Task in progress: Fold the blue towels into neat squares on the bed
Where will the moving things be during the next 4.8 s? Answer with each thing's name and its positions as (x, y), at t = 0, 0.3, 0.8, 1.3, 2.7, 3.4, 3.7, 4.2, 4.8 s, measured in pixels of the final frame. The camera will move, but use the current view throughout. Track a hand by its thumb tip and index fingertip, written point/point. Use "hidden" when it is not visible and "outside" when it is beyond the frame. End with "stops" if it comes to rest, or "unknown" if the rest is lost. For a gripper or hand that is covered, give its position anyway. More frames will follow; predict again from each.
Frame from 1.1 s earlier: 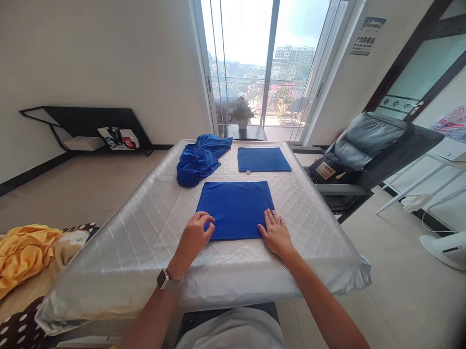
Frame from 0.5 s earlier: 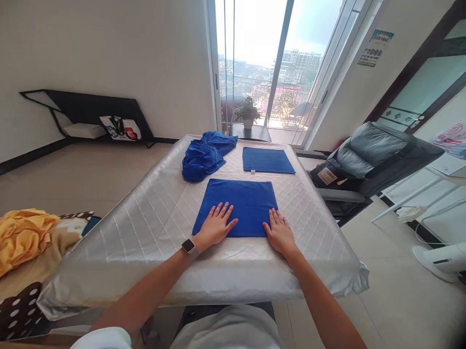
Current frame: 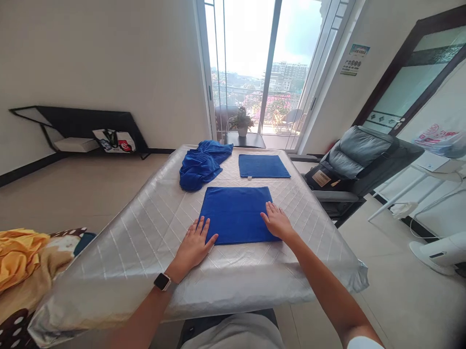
left hand: (217, 235)/(209, 219) (215, 224)/(204, 211) (270, 210)/(266, 201) (215, 209)/(206, 200) (267, 199)/(264, 191) (219, 194)/(213, 187) (221, 193)/(213, 186) (271, 194)/(270, 189) (221, 194)/(213, 188)
right hand: (261, 214)/(266, 204) (260, 208)/(265, 200) (263, 211)/(266, 201) (262, 209)/(266, 200) (261, 196)/(262, 188) (259, 194)/(263, 187) (258, 195)/(262, 187) (259, 200)/(260, 188) (258, 194)/(263, 187)

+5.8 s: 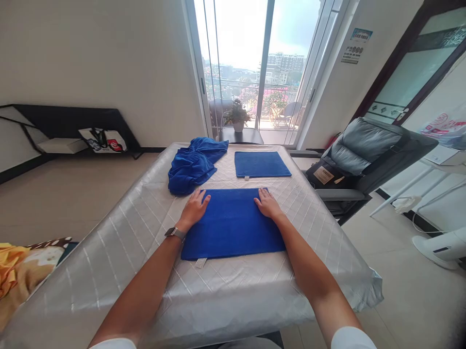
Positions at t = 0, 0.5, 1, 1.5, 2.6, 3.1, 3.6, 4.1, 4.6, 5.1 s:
left hand: (209, 196)/(207, 192) (244, 213)/(245, 206) (253, 196)/(249, 189) (212, 196)/(204, 190) (197, 187)/(198, 180) (267, 198)/(265, 193) (226, 197)/(219, 189) (218, 197)/(210, 189) (218, 197)/(209, 190) (244, 202)/(238, 192)

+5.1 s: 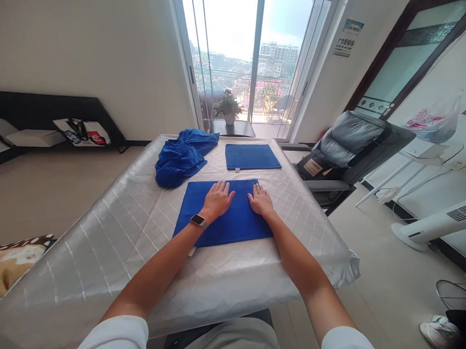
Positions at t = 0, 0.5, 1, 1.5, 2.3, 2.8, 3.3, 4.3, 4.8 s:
left hand: (234, 192)/(228, 183) (239, 195)/(231, 186) (206, 198)/(196, 190) (202, 196)/(190, 189) (247, 211)/(243, 198) (200, 228)/(191, 212) (212, 231)/(205, 214) (193, 247)/(183, 229) (213, 234)/(210, 216)
right hand: (249, 194)/(255, 186) (249, 194)/(254, 186) (250, 194)/(255, 185) (250, 209)/(257, 197) (252, 208)/(256, 197) (252, 209)/(256, 198) (258, 228)/(260, 214) (258, 228)/(261, 214) unknown

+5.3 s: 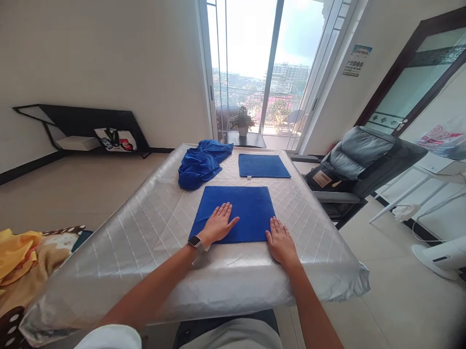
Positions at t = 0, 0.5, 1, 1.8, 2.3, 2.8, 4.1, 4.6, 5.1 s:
left hand: (237, 219)/(232, 206) (212, 224)/(204, 210) (222, 213)/(215, 201) (224, 203)/(216, 194) (217, 201)/(208, 193) (226, 204)/(226, 196) (219, 193)/(213, 187) (219, 193)/(212, 187) (261, 194)/(258, 188)
right hand: (267, 231)/(271, 219) (269, 220)/(271, 209) (261, 206)/(266, 197) (262, 206)/(266, 197) (260, 196)/(265, 190) stops

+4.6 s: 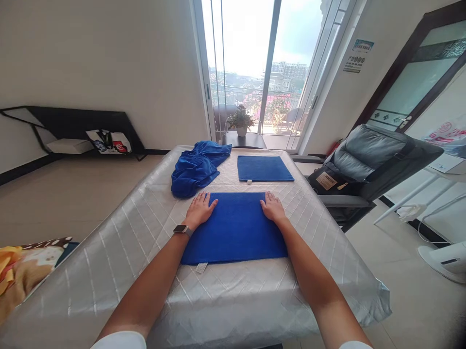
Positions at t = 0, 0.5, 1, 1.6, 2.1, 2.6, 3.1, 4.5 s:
left hand: (217, 201)/(209, 193) (263, 201)/(259, 194) (233, 199)/(231, 193) (214, 198)/(207, 192) (214, 198)/(207, 192) (245, 207)/(240, 197) (253, 207)/(248, 198) (233, 207)/(225, 196)

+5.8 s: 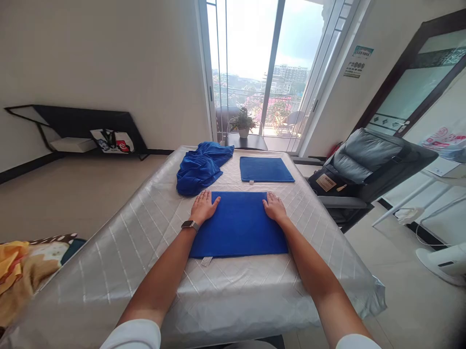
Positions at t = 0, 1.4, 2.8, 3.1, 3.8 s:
left hand: (219, 198)/(209, 191) (256, 213)/(251, 203) (271, 234)/(269, 217) (263, 233)/(259, 216) (211, 244)/(204, 226)
right hand: (264, 200)/(268, 193) (264, 212)/(267, 202) (269, 231)/(271, 217) (268, 230)/(272, 217) (272, 243)/(275, 228)

